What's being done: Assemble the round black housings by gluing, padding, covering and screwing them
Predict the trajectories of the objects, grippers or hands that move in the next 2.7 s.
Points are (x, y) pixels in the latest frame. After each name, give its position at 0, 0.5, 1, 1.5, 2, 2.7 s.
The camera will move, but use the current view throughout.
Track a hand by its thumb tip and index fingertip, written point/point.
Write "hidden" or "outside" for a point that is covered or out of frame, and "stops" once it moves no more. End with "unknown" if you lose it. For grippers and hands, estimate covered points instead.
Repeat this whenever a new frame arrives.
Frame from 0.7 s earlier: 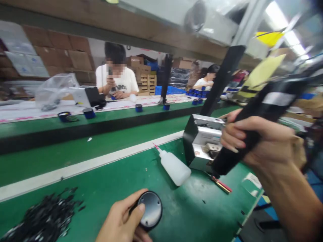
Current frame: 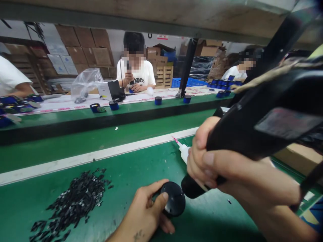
black electric screwdriver: (247, 131) (265, 124) (311, 111) (210, 117) (180, 136) (317, 114)
left hand: (175, 191)/(171, 182) (177, 189)/(170, 182) (177, 190)/(164, 181) (174, 192)/(174, 187) (174, 189)/(171, 192) (179, 191)/(166, 180)
right hand: (197, 155)/(207, 147) (217, 151)/(236, 141) (280, 105)/(284, 101) (165, 135)/(170, 127) (137, 165)/(153, 157) (282, 102)/(293, 108)

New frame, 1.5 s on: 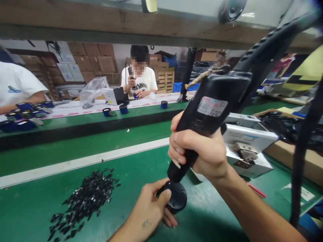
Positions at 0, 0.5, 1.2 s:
black electric screwdriver: (201, 121) (180, 136) (294, 117)
left hand: (176, 188)/(177, 185) (176, 185)/(174, 190) (181, 186)/(169, 179)
right hand: (168, 135)/(172, 129) (147, 158)/(159, 152) (266, 108)/(276, 113)

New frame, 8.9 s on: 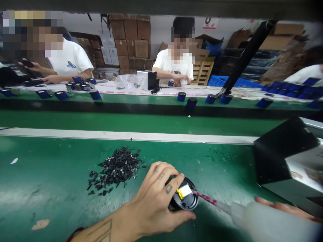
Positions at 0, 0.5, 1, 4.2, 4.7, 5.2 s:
round black housing: (184, 196) (186, 209) (186, 209) (186, 209) (192, 213) (192, 211)
silver metal plate: hidden hidden (165, 180) hidden (199, 205) (202, 204)
left hand: (198, 217)/(189, 179) (191, 213)/(186, 162) (136, 167)/(141, 166) outside (187, 196)/(196, 199) (188, 211)/(186, 178)

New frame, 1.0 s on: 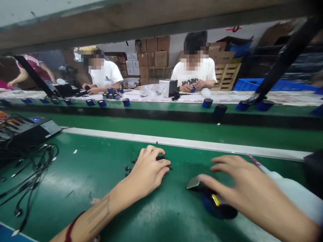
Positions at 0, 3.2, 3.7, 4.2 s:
round black housing: (220, 204) (220, 204) (228, 217) (228, 215)
silver metal plate: (195, 183) hidden (234, 213) (238, 213)
left hand: (166, 166)/(170, 166) outside (220, 202)/(231, 207) (223, 215)/(218, 184)

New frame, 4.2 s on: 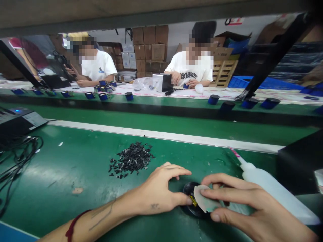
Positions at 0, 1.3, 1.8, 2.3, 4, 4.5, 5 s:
silver metal plate: (206, 198) (193, 199) (192, 198) (193, 198) hidden hidden (195, 198)
round black cover: hidden hidden hidden hidden hidden outside (239, 236)
left hand: (191, 201)/(193, 174) (191, 194)/(196, 181) (192, 191)/(193, 187) (189, 188)/(195, 184) unknown

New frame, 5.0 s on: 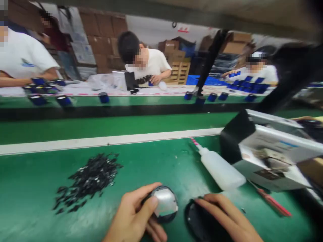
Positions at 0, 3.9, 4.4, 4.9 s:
round black housing: (164, 204) hidden hidden (183, 194)
round black cover: (202, 219) hidden hidden (183, 191)
right hand: outside/(201, 203) outside outside outside

